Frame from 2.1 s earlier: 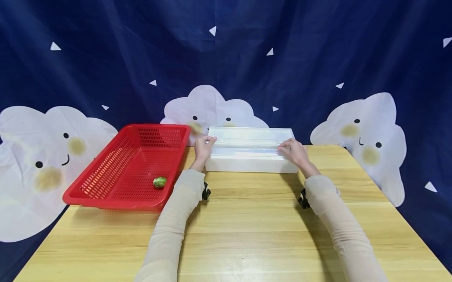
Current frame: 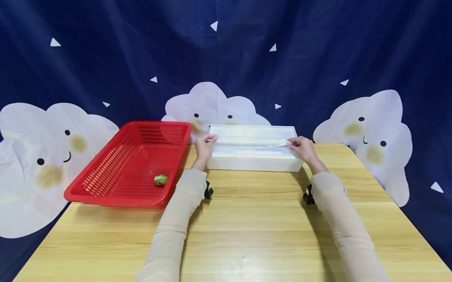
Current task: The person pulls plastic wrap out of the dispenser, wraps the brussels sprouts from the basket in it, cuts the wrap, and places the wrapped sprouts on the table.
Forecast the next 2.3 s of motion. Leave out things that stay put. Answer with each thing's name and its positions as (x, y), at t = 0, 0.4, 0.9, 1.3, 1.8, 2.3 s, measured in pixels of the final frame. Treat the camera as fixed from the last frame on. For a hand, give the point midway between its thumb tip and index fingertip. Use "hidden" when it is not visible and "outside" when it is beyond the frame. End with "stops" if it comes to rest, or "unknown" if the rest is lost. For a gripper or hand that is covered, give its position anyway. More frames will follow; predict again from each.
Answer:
clear plastic wrap sheet: (253, 145) (254, 145) (253, 142) (254, 139) (255, 134) (256, 128)
left hand: (215, 136) (215, 135) (213, 132) (211, 125) (209, 117) (207, 106)
right hand: (289, 143) (291, 143) (293, 135) (295, 128) (298, 118) (302, 106)

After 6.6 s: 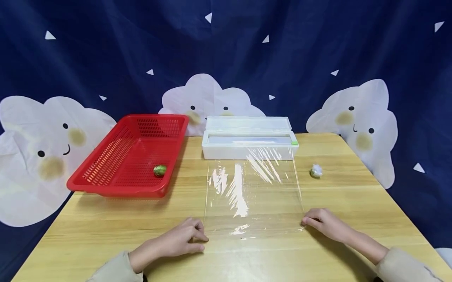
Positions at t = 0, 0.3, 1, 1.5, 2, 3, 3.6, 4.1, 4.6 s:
left hand: (205, 247) (204, 246) (189, 214) (160, 173) (154, 170) (160, 169) (160, 172) (158, 177) (159, 159)

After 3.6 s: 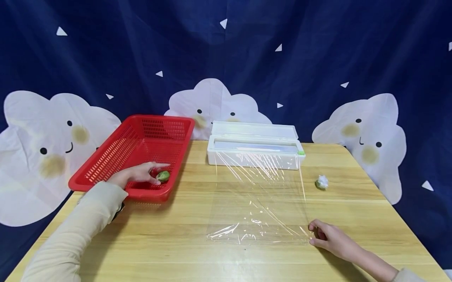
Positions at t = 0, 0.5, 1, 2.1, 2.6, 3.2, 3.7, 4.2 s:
green brussels sprout: (163, 176) (161, 177) (163, 165) (216, 180) (247, 198) (266, 212) (262, 212) (261, 211)
left hand: (164, 175) (161, 180) (164, 162) (216, 181) (248, 202) (268, 215) (264, 217) (258, 211)

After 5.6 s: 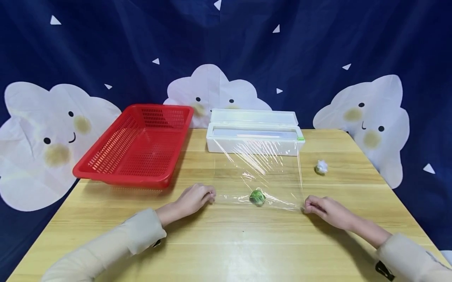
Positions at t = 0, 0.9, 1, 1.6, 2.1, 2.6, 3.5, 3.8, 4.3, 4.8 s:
clear plastic wrap sheet: (258, 178) (257, 176) (258, 176) (257, 176) (257, 177) (257, 177) (256, 174) (257, 173) (255, 168) (256, 166)
green brussels sprout: (257, 197) (257, 197) (257, 197) (257, 197) (257, 197) (257, 197) (257, 191) (258, 190) (256, 183) (258, 180)
left hand: (213, 199) (213, 188) (213, 188) (214, 190) (209, 188) (222, 189) (253, 193) (253, 190) (251, 180) (253, 183)
right hand: (307, 212) (302, 200) (302, 201) (308, 201) (312, 200) (311, 201) (259, 195) (260, 192) (257, 185) (259, 177)

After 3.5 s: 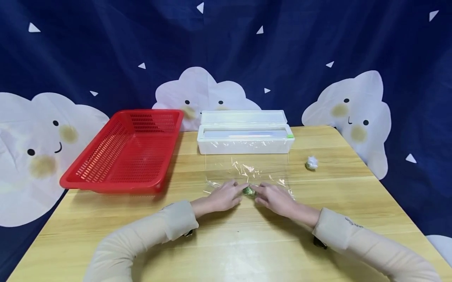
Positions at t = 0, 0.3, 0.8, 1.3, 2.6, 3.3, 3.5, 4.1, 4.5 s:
clear plastic wrap sheet: (248, 174) (248, 173) (247, 168) (248, 166) (246, 161) stops
green brussels sprout: (249, 190) (250, 189) (248, 183) (250, 180) (246, 170) (248, 165) (248, 163) stops
left hand: (245, 192) (246, 190) (243, 180) (246, 182) (236, 167) (243, 168) (243, 166) stops
right hand: (252, 194) (252, 191) (249, 185) (251, 177) (249, 168) (249, 164) (250, 164) (260, 159) (275, 142)

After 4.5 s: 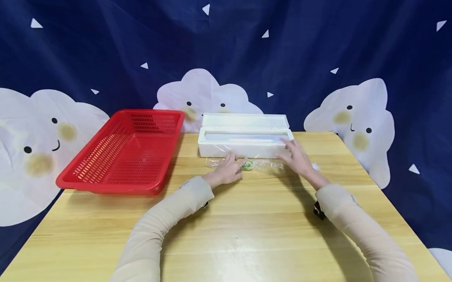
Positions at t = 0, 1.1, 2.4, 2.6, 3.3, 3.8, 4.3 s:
clear plastic wrap sheet: (249, 163) (249, 164) (239, 165) stops
left hand: (245, 167) (246, 164) (294, 141) (294, 140) (290, 141) stops
right hand: (277, 147) (287, 140) stops

